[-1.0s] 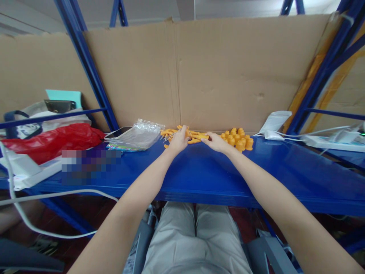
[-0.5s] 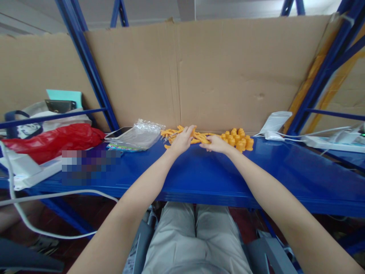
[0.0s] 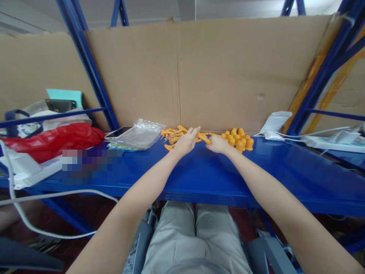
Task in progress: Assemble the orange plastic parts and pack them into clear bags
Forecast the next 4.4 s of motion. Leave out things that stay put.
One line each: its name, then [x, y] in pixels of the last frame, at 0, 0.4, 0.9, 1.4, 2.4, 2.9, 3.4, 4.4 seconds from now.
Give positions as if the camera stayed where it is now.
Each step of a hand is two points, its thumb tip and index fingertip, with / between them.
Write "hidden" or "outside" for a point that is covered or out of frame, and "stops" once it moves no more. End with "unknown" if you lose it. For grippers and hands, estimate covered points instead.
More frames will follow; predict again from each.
left hand: [195, 138]/[199, 128] [195, 139]/[198, 131] [194, 145]/[194, 137] [193, 141]/[195, 131] [195, 142]/[196, 135] [193, 139]/[196, 130] [194, 138]/[197, 129] [194, 145]/[193, 136]

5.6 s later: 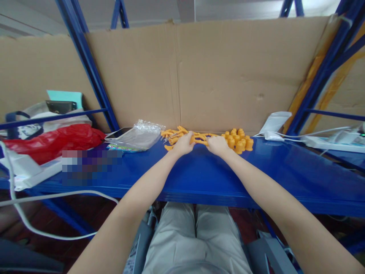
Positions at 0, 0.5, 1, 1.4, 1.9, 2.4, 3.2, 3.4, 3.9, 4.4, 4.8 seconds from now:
right hand: [206, 143]/[207, 142] [202, 145]/[205, 138] [202, 145]/[203, 140] [204, 144]/[203, 141] [211, 139]/[213, 137] [215, 138]/[215, 135] [219, 142]/[219, 140] [220, 139]/[219, 140] [203, 139]/[205, 147] [198, 149]/[199, 151] [199, 147]/[200, 146]

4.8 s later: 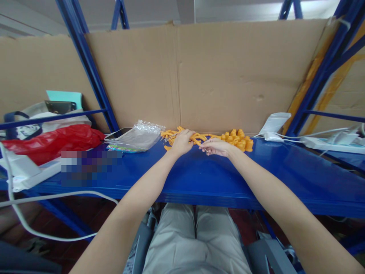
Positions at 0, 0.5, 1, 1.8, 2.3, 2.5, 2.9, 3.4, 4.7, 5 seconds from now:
orange T-shaped plastic part: [196, 140] [201, 131] [202, 132] [198, 129] [184, 129] stops
left hand: [190, 140]/[196, 134] [206, 147]/[205, 145] [204, 148]/[203, 146] [198, 139]/[199, 140] [185, 138]/[186, 139] [183, 139]/[185, 140] [187, 141]/[189, 141] [188, 146]/[189, 137] [188, 146]/[189, 138] [187, 146]/[189, 142]
right hand: [198, 147]/[200, 147] [202, 141]/[204, 141] [201, 142]/[203, 142] [207, 145]/[205, 146] [204, 150]/[202, 148] [205, 151]/[202, 148] [203, 150]/[202, 146] [202, 147]/[203, 142] [200, 144]/[202, 142] [201, 144]/[202, 140]

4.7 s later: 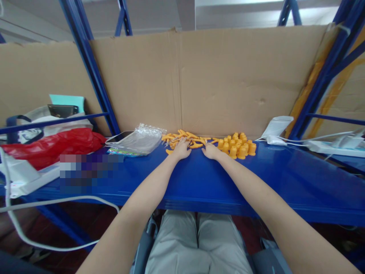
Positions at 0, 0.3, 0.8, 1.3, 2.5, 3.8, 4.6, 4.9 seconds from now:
orange T-shaped plastic part: [169, 151] [169, 151] [169, 151] [169, 151] [194, 159] hidden hidden hidden
left hand: [189, 150]/[190, 142] [188, 150]/[190, 145] [182, 145]/[186, 144] [175, 144]/[173, 144] [193, 155]/[193, 155] [182, 144]/[183, 137] stops
right hand: [202, 148]/[203, 145] [203, 148]/[204, 144] [203, 148]/[204, 147] [203, 149]/[202, 146] [201, 149]/[195, 145] [200, 135]/[204, 143] [201, 137]/[201, 141] [199, 143]/[200, 143]

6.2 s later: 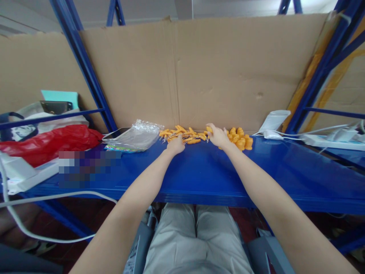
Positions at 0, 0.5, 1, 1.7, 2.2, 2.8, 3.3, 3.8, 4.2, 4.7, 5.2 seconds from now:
orange bell-shaped plastic cap: [209, 130] [215, 148] [219, 149] hidden hidden hidden hidden hidden hidden hidden hidden
orange T-shaped plastic part: hidden hidden hidden [192, 134] [203, 129] [203, 133] [203, 133] [203, 133] hidden hidden hidden
orange T-shaped plastic part: hidden hidden hidden hidden hidden [163, 132] [163, 133] [166, 125] [184, 130] [193, 139] [190, 142]
right hand: [208, 133]/[206, 126] [208, 141]/[207, 142] [216, 144]/[210, 145] [193, 139]/[194, 138] [205, 133]/[202, 133] [201, 144]/[199, 137] [199, 144]/[199, 136] [199, 145]/[197, 137] [199, 146]/[197, 136] [198, 135]/[196, 139] [191, 139]/[193, 143]

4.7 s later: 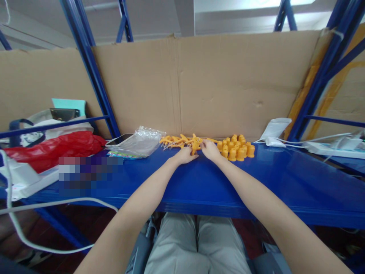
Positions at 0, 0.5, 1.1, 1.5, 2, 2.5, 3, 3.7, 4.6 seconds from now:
orange T-shaped plastic part: [194, 145] [192, 149] [197, 136] [198, 139] [197, 141] hidden hidden hidden hidden
left hand: [196, 155]/[196, 155] [183, 148]/[185, 146] [184, 139]/[186, 126] [183, 140]/[185, 126] [187, 141]/[192, 129] [189, 146]/[188, 134] [187, 146]/[190, 136] [189, 145]/[189, 138] [188, 146]/[190, 140]
right hand: [200, 141]/[198, 146] [192, 146]/[194, 150] [199, 136]/[198, 133] [199, 142]/[196, 137] [199, 145]/[198, 141] [202, 145]/[199, 142] [197, 146]/[196, 149] [202, 144]/[198, 140] [199, 146]/[199, 143]

